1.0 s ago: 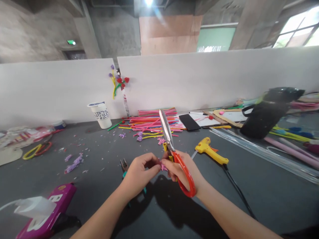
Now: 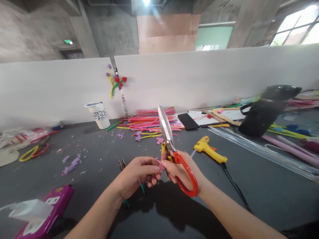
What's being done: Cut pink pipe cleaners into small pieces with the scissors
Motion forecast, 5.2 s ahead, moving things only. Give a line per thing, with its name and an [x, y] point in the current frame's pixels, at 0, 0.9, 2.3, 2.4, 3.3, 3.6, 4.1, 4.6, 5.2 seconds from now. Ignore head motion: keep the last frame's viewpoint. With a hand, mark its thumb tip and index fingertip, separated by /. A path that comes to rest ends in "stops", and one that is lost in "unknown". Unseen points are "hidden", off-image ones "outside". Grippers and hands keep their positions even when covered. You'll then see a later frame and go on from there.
red and yellow handled scissors: [172, 150] [167, 156] [160, 163] [160, 163] [160, 164] [160, 163] [162, 163] [161, 161] [170, 152]
small pink pipe cleaner piece: [160, 165] [142, 146] [131, 142] [132, 141] [131, 141] [131, 141] [132, 141] [133, 142] [160, 164]
left hand: [162, 169]/[161, 172] [143, 148]/[142, 149] [133, 145]/[133, 144] [132, 144]/[132, 143] [132, 144]/[133, 143] [132, 144]/[133, 143] [131, 144]/[132, 143] [133, 145]/[134, 144] [160, 167]/[160, 169]
right hand: [162, 160]/[162, 162] [159, 164]/[165, 164] [157, 169]/[164, 168] [157, 168]/[164, 168] [157, 168]/[165, 168] [156, 169]/[164, 168] [157, 167]/[165, 167] [159, 166]/[166, 166] [161, 160]/[164, 161]

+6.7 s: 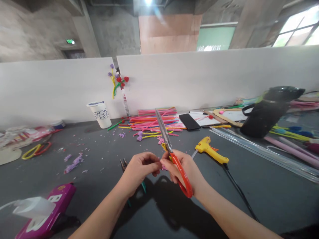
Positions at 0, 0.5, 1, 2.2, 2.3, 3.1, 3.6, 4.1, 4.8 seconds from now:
red and yellow handled scissors: [170, 151] [169, 152] [164, 162] [163, 163] [163, 163] [165, 163] [165, 163] [171, 157] [171, 153]
small pink pipe cleaner piece: [161, 165] [154, 152] [140, 144] [137, 142] [137, 142] [136, 142] [135, 142] [149, 150] [163, 166]
left hand: [162, 164]/[161, 165] [155, 154]/[155, 156] [141, 146]/[141, 147] [139, 144]/[139, 145] [139, 144]/[140, 145] [139, 144]/[139, 144] [138, 145]/[138, 145] [150, 152]/[151, 153] [164, 167]/[166, 173]
right hand: [161, 163]/[164, 161] [162, 164]/[168, 164] [163, 167]/[168, 163] [161, 168]/[168, 166] [161, 168]/[168, 166] [162, 168]/[170, 166] [163, 168]/[171, 168] [165, 161]/[168, 166] [164, 166]/[165, 166]

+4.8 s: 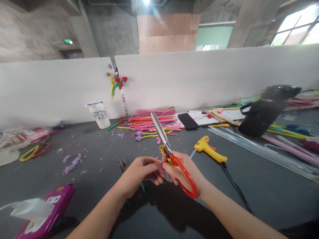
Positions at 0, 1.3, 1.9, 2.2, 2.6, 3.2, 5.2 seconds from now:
red and yellow handled scissors: [169, 153] [169, 151] [165, 160] [162, 161] [162, 161] [164, 160] hidden
small pink pipe cleaner piece: [161, 165] [162, 164] [140, 144] [134, 146] [133, 144] [134, 141] hidden
left hand: [163, 166]/[164, 173] [163, 167]/[163, 167] [142, 147]/[142, 148] [137, 147]/[137, 149] [137, 148]/[136, 149] [135, 145]/[135, 146] [168, 144]/[169, 146]
right hand: [162, 165]/[163, 166] [163, 163]/[164, 163] [161, 167]/[168, 164] stops

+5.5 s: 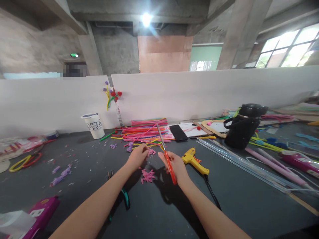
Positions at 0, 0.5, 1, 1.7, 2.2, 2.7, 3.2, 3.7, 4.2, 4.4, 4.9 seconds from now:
red and yellow handled scissors: [166, 153] [152, 163] [151, 166] [150, 170] [148, 174] stops
small pink pipe cleaner piece: [149, 151] [145, 177] [146, 179] [123, 153] [120, 154] stops
left hand: [149, 152]/[150, 153] [145, 176]/[143, 169] [146, 177]/[147, 177] [124, 156]/[123, 156] [121, 156]/[121, 157] [122, 157]/[121, 159] [122, 156]/[121, 157] [121, 155]/[121, 156] [120, 154]/[121, 155] [121, 154]/[121, 155] [122, 155]/[122, 157]
right hand: [159, 156]/[164, 164] [145, 170]/[148, 172] [148, 175]/[148, 175] [146, 178]/[153, 174] [144, 179]/[155, 175] [142, 180]/[155, 176] [144, 178]/[155, 176] [143, 177]/[156, 177] [142, 178]/[156, 177] [141, 179]/[155, 177] [145, 177]/[156, 177]

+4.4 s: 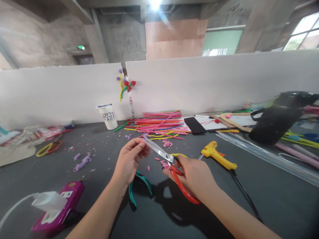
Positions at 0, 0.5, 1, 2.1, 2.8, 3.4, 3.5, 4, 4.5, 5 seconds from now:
red and yellow handled scissors: [171, 163] [171, 163] [172, 163] [179, 151] [172, 159] [170, 165] stops
small pink pipe cleaner piece: [143, 141] [144, 141] [145, 142] [162, 163] [153, 148] [146, 143] stops
left hand: [144, 143]/[144, 144] [146, 144]/[146, 146] [147, 144]/[147, 145] [164, 166]/[160, 177] [155, 150]/[156, 152] [147, 146]/[147, 148] [147, 146]/[147, 148] [147, 145]/[147, 147] stops
right hand: [166, 170]/[179, 168] [169, 167]/[180, 168] [168, 167]/[179, 168] [169, 158]/[171, 163] [166, 165]/[173, 165] [167, 169]/[174, 167] stops

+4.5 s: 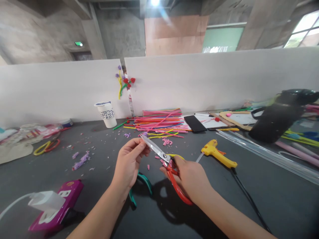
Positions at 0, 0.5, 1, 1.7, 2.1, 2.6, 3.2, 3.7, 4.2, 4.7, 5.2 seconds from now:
red and yellow handled scissors: [168, 163] [171, 163] [170, 164] [179, 151] [175, 154] [170, 162] stops
small pink pipe cleaner piece: [143, 140] [144, 140] [144, 140] [170, 167] [169, 165] [147, 143] [145, 143] [144, 142] stops
left hand: [145, 143]/[145, 144] [145, 142]/[146, 143] [145, 143]/[145, 143] [170, 167]/[170, 171] [168, 168]/[170, 166] [151, 146]/[152, 148] [148, 144]/[149, 147] [148, 144]/[149, 147] [147, 143]/[147, 145] stops
right hand: [165, 167]/[174, 167] [166, 166]/[175, 167] [166, 167]/[174, 169] [170, 160]/[172, 164] [171, 164]/[172, 166] [167, 170]/[174, 165] stops

